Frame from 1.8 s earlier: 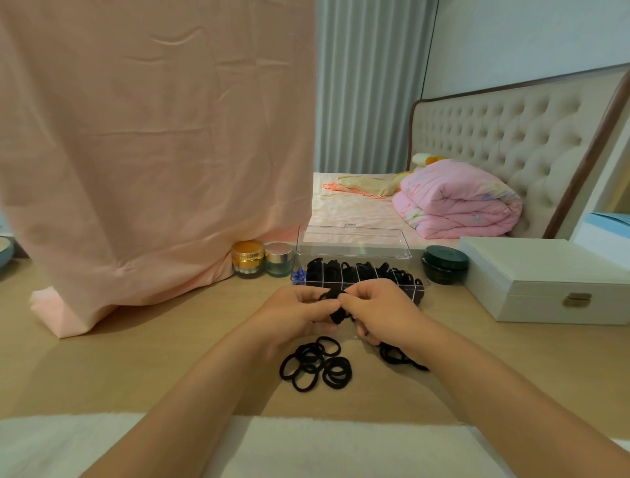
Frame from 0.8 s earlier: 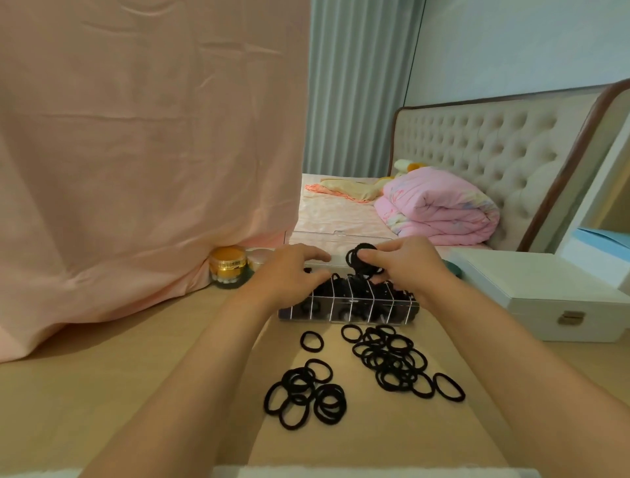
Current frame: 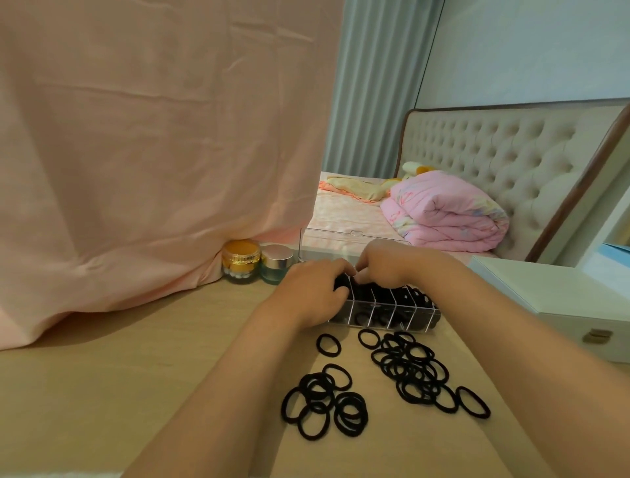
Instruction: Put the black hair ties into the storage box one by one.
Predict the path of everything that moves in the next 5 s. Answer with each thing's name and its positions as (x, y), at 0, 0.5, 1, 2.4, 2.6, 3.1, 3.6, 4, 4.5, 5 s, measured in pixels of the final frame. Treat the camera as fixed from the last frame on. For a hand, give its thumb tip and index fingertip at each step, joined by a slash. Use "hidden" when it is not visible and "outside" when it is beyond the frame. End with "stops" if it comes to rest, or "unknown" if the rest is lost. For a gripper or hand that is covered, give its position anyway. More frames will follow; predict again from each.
bunch of black hair ties: (411, 368) (411, 368) (411, 368) (431, 344) (421, 336) (400, 360) (401, 344) (400, 326) (400, 337) (428, 285)
left hand: (346, 283)/(356, 265) (356, 285)/(361, 270) (412, 319)/(414, 311) (351, 341)/(351, 337) (368, 335)/(361, 334) (395, 380)/(399, 364) (382, 329)/(386, 334) (396, 326)/(398, 330) (395, 334)/(395, 340) (421, 285)/(416, 281)
right hand: (356, 276)/(364, 281) (374, 283)/(352, 273) (447, 350)/(435, 344) (433, 341)/(427, 337) (420, 332)/(407, 328) (400, 353)/(381, 344) (408, 351)/(405, 345) (398, 327)/(389, 320) (398, 338)/(387, 317) (430, 282)/(419, 280)

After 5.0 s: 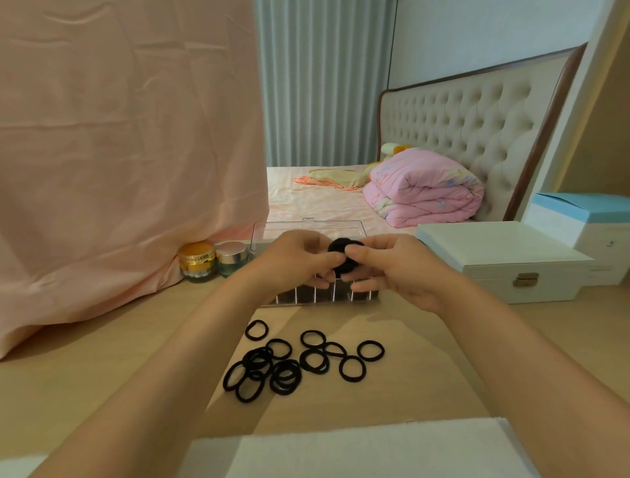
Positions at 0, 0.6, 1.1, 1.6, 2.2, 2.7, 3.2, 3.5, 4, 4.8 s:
bunch of black hair ties: (345, 255) (374, 246) (330, 260) (333, 265) (325, 265) (336, 263) hidden hidden hidden hidden
bunch of black hair ties: (317, 359) (317, 359) (317, 359) (317, 359) (317, 359) (317, 359) (317, 359) (326, 353) (323, 325) (313, 331)
left hand: (341, 256)/(340, 254) (343, 255)/(346, 245) (313, 239)/(323, 238) (331, 256)/(340, 254) (322, 258)/(334, 249) (329, 252)/(339, 239) (271, 342)/(276, 331) (253, 357)/(270, 325) (268, 342)/(273, 336) (243, 370)/(243, 366)
right hand: (346, 252)/(341, 253) (376, 243)/(372, 239) (328, 254)/(331, 247) (337, 259)/(336, 272) (332, 267)/(335, 279) (354, 253)/(336, 255) (343, 354)/(329, 335) (330, 356)/(312, 329) (321, 319)/(308, 325) (312, 329)/(308, 330)

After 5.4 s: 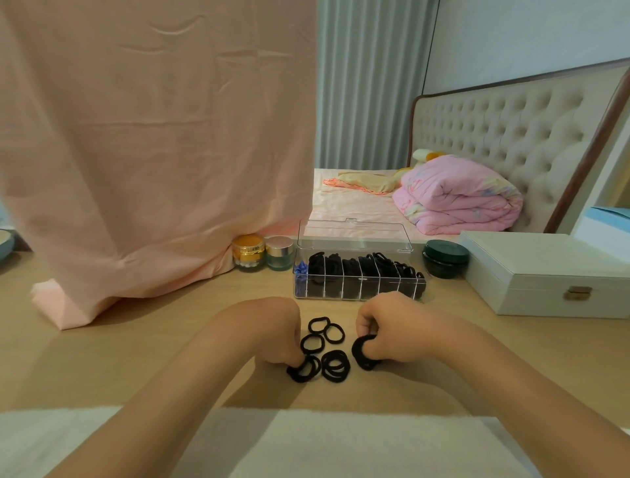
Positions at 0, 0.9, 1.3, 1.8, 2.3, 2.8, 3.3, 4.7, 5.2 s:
bunch of black hair ties: (365, 352) (348, 302) (345, 302) (339, 293) (412, 241) (418, 238) (395, 263) hidden hidden
left hand: (304, 358)/(293, 351) (315, 299)/(314, 298) (354, 300)/(349, 303) (337, 288)/(341, 287) (404, 231)/(414, 237) (415, 237)/(415, 230) (388, 260)/(393, 239) (346, 285)/(352, 287) (312, 342)/(296, 334)
right hand: (364, 347)/(357, 342) (331, 303)/(330, 315) (341, 302)/(340, 297) (362, 276)/(353, 277) (408, 231)/(416, 223) (420, 236)/(416, 237) (398, 256)/(404, 251) (355, 297)/(347, 303) (331, 357)/(323, 354)

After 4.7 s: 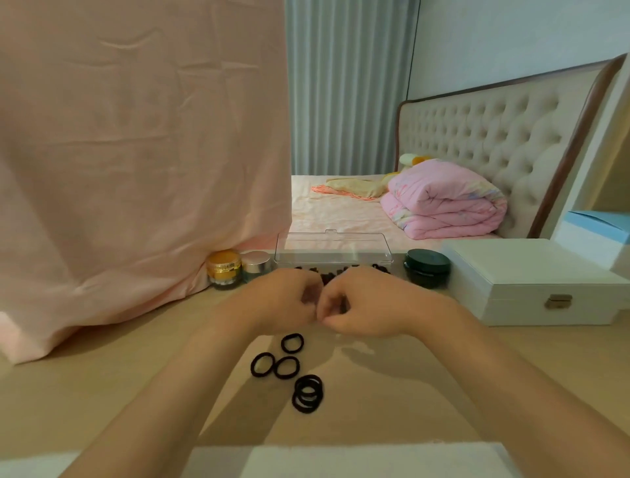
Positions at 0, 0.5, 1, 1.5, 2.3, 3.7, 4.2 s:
bunch of black hair ties: (307, 393) (312, 394) (307, 356) (307, 359) (302, 331) (379, 256) (399, 256)
left hand: (319, 304)/(325, 306) (285, 366)/(269, 357) (273, 354)/(259, 351) (275, 319)/(279, 317) (310, 336)/(312, 336) (374, 250)/(377, 250) (394, 248)/(392, 247)
right hand: (327, 317)/(318, 324) (304, 382)/(296, 378) (307, 348)/(292, 345) (311, 353)/(303, 347) (307, 328)/(301, 321) (377, 257)/(379, 257) (398, 254)/(398, 252)

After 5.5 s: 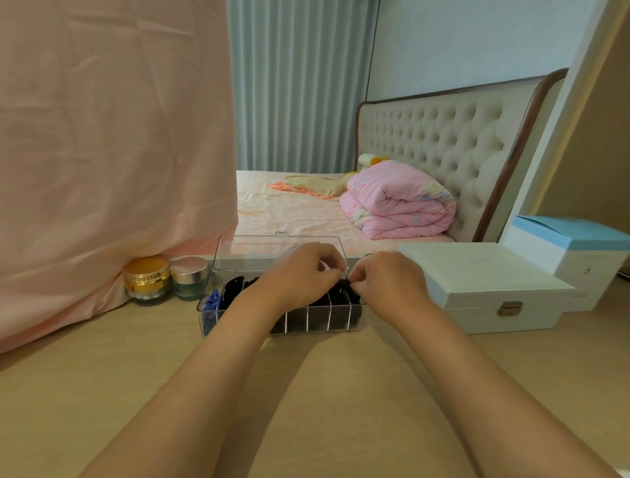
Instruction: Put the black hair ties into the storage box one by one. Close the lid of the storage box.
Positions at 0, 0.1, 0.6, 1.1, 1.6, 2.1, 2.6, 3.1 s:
clear plastic storage box lid: (280, 253) (280, 253) (280, 253) (280, 253) (280, 253) (289, 250) (296, 246) (299, 294)
left hand: (338, 267)/(346, 268) (349, 282)/(351, 281) (338, 275)/(353, 281) (342, 294)/(341, 265) (246, 241)/(236, 225) (222, 231)/(220, 226) (223, 219)/(229, 210) (243, 305)/(254, 271)
right hand: (351, 278)/(345, 277) (351, 278)/(344, 281) (367, 285)/(347, 297) (364, 279)/(354, 293) (361, 247)/(348, 226) (346, 249)/(351, 230) (372, 238)/(356, 227) (370, 308)/(335, 285)

